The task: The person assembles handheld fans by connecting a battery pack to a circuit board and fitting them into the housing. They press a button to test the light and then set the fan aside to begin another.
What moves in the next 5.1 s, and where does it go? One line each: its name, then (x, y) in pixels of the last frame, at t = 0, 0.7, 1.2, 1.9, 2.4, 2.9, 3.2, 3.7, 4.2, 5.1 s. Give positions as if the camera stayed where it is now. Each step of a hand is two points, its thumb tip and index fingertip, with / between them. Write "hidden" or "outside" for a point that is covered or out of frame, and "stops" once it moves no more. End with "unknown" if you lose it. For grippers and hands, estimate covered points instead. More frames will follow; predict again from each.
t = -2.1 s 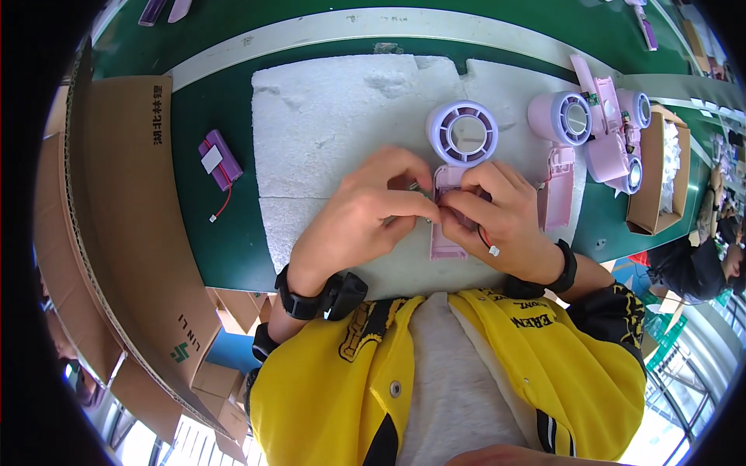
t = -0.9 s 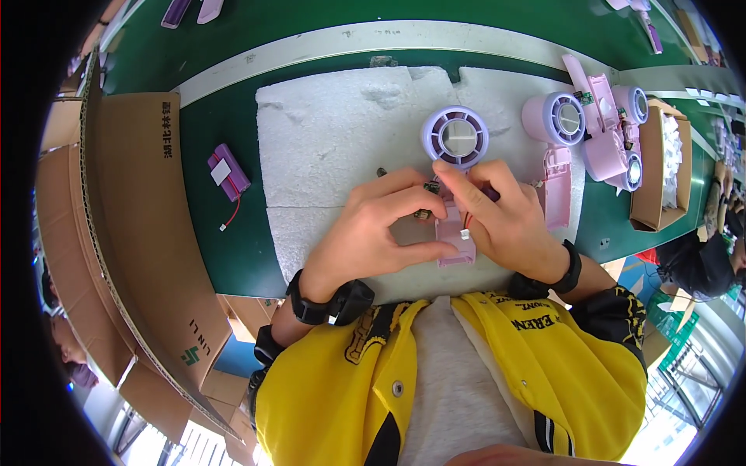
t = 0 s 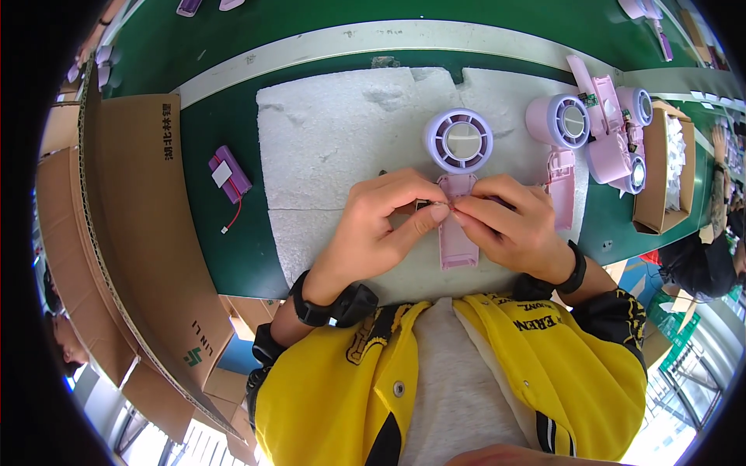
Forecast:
small green circuit board: (424, 205) (431, 202) (435, 202) (447, 200) (453, 198) (459, 194) (459, 194) (459, 194) (453, 200) (452, 201)
left hand: (440, 214)/(442, 202) (428, 225)/(436, 194) (426, 223)/(435, 197) (429, 214)/(458, 184) (434, 215)/(452, 180) (427, 210)/(447, 188) (429, 209)/(446, 188) (430, 210)/(446, 188) (431, 216)/(451, 183) (431, 208)/(454, 186)
right hand: (460, 216)/(460, 203) (456, 221)/(458, 213) (458, 221)/(459, 212) (456, 221)/(461, 214) (455, 211)/(457, 181) (454, 208)/(461, 178) (456, 207)/(462, 178) (453, 204)/(459, 178) (465, 209)/(467, 190) (463, 208)/(468, 195)

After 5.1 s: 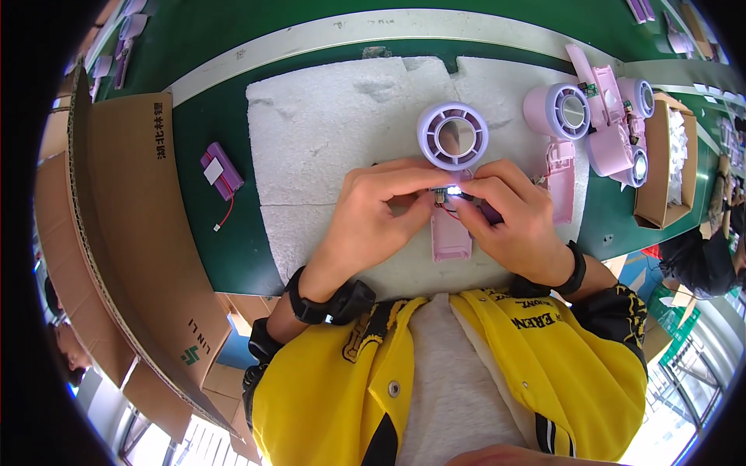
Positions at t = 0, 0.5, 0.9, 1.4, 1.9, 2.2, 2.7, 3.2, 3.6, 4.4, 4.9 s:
lilac handheld fan with open pink handle: (452, 171) (446, 176) (416, 154) (412, 155) (413, 155) (411, 161) (395, 150) (399, 138) (400, 134) (440, 142) (425, 134)
purple battery pack with red wire: (490, 213) (487, 216) (469, 191) (470, 182) (472, 181) (473, 182) (463, 187) (472, 189) (472, 189) (472, 189) (469, 176)
small green circuit board: (448, 195) (457, 195) (420, 179) (415, 179) (415, 179) (411, 183) (395, 172) (400, 159) (403, 155) (440, 157) (426, 156)
lilac handheld fan with open pink handle: hidden hidden hidden hidden hidden hidden outside outside outside (277, 55) (203, 152)
white adhesive backing paper: hidden hidden (484, 206) (478, 184) (476, 185) (472, 188) (454, 173) hidden hidden hidden hidden
left hand: (427, 201)/(449, 179) (420, 207)/(449, 193) (395, 193)/(424, 170) (394, 198)/(420, 171) (396, 197)/(418, 170) (391, 201)/(413, 177) (384, 188)/(398, 164) (381, 174)/(395, 150) (387, 169)/(403, 146) (427, 173)/(448, 149) (413, 170)/(434, 145)
right hand: (459, 201)/(465, 188) (460, 230)/(460, 182) (470, 217)/(462, 181) (483, 209)/(485, 198) (483, 211)/(486, 197) (486, 211)/(486, 201) (469, 198)/(470, 189) (660, 136)/(661, 132) outside (357, 82)/(362, 62) (474, 188)/(459, 151)

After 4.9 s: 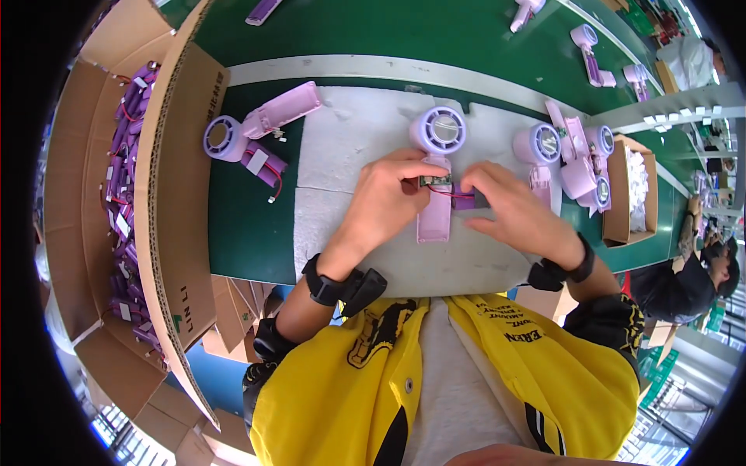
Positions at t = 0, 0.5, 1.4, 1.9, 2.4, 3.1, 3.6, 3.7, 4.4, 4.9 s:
lilac handheld fan with open pink handle: (437, 162) (443, 156) (438, 146) (440, 142) (444, 140) (436, 142) stops
purple battery pack with red wire: (470, 196) (470, 232) (447, 229) (441, 225) (443, 223) (454, 219) (461, 229) (454, 228) (442, 217) (440, 206)
right hand: (471, 211)/(464, 176) (476, 261)/(445, 201) (454, 265)/(442, 205) (448, 263)/(442, 212) (451, 258)/(455, 233) (463, 261)/(470, 227) (473, 271)/(460, 224) (466, 268)/(455, 227) (450, 256)/(461, 242) (445, 249)/(467, 236)

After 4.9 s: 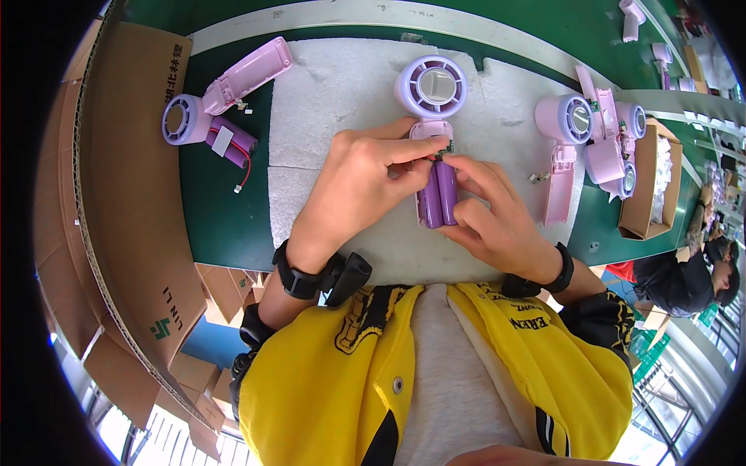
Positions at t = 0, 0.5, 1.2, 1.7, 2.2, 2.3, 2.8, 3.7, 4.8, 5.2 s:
lilac handheld fan with open pink handle: (431, 127) (436, 122) (456, 137) (431, 153) outside outside outside hidden hidden hidden
purple battery pack with red wire: (438, 195) (440, 184) (459, 217) (436, 221) (364, 20) outside outside hidden hidden hidden
lilac handheld fan with open pink handle: (212, 103) (212, 103) (212, 103) (212, 103) (212, 103) (212, 103) (327, 56) (424, 173) stops
purple battery pack with red wire: (230, 142) (230, 142) (230, 142) (230, 142) (230, 142) (230, 142) (237, 151) (494, 206) (442, 215) (450, 213)
small green circuit board: (241, 105) (241, 105) (241, 105) (241, 105) (241, 105) (241, 105) (304, 134) (411, 188) (396, 195) (402, 192)
left hand: (421, 164)/(440, 136) (432, 190)/(446, 135) (412, 172)/(421, 128) (431, 174)/(447, 128) (395, 154)/(383, 109) (339, 161)/(314, 125) (259, 159)/(258, 143) (416, 190)/(403, 175) (395, 207)/(406, 187) (398, 204)/(415, 188)
right hand: (444, 224)/(470, 216) (440, 221)/(458, 191) (410, 157)/(417, 143) (445, 191)/(443, 162) (419, 40)/(402, 0) (361, 31)/outside (404, 81)/(393, 41) (460, 199)/(470, 184) (428, 193)/(428, 191) (428, 197)/(434, 192)

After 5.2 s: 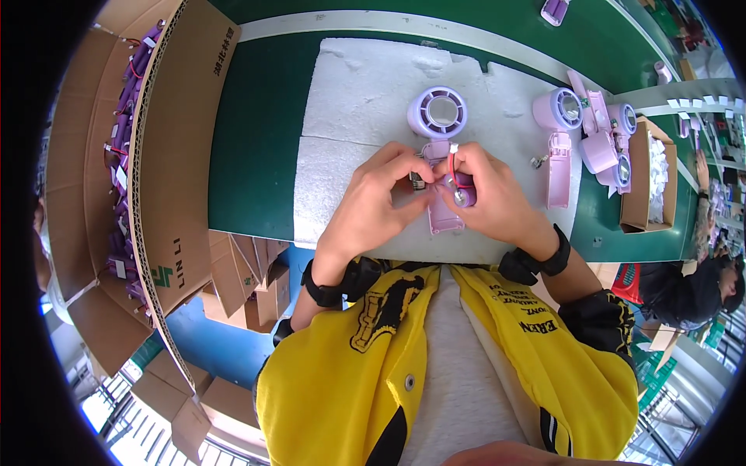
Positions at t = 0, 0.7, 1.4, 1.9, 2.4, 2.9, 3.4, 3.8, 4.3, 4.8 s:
purple battery pack with red wire: (463, 191) (486, 208) (484, 197) (482, 189) (480, 186) (475, 181) (477, 175) (478, 174) (488, 175) (494, 174)
small green circuit board: (417, 179) (418, 162) (416, 167) (421, 170) (422, 169) (441, 167) (452, 166) stops
left hand: (413, 193)/(429, 176) (428, 192)/(429, 170) (418, 188)/(425, 174) (420, 193)/(427, 160) (417, 186)/(423, 158) (420, 188)/(434, 154) (423, 183)/(435, 163) (428, 184)/(438, 161) (433, 184)/(441, 152) (434, 191)/(447, 157)
right hand: (441, 188)/(447, 180) (457, 184)/(467, 198) (448, 183)/(441, 175) (447, 189)/(444, 180) (445, 185)/(448, 179) (444, 181)/(443, 153) (447, 179)/(446, 150) (450, 176)/(450, 149) (459, 171)/(462, 155) (466, 172)/(469, 155)

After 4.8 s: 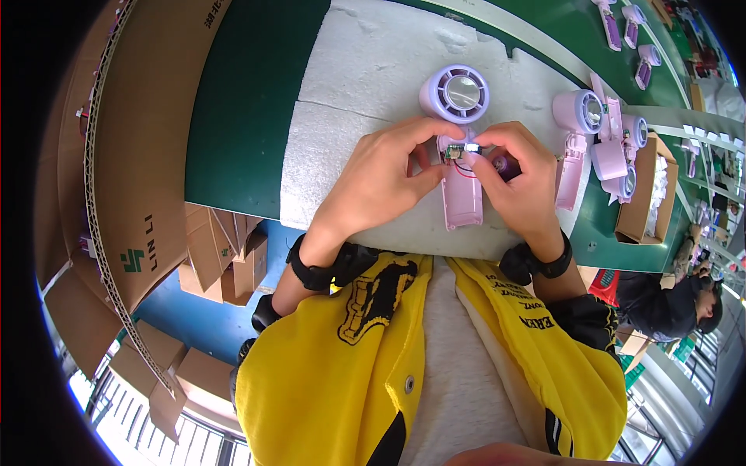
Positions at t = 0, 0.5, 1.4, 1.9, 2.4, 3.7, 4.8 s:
lilac handheld fan with open pink handle: (457, 133) (458, 135) (457, 135) (458, 134) (441, 132) (449, 135) (443, 133)
purple battery pack with red wire: (505, 165) (501, 172) (500, 178) (485, 179) (470, 181) (477, 168) (480, 166)
small green circuit board: (462, 149) (456, 155) (454, 154) (457, 157) (438, 148) (440, 152) (434, 150)
left hand: (436, 174)/(454, 140) (436, 173)/(451, 142) (437, 172)/(441, 148) (441, 167)/(443, 147) (415, 152)/(435, 140) (424, 170)/(449, 146) (417, 165)/(440, 144)
right hand: (471, 158)/(477, 140) (465, 162)/(469, 147) (470, 161)/(467, 145) (466, 161)/(462, 144) (445, 177)/(448, 121) (492, 185)/(493, 181) (503, 177)/(508, 167)

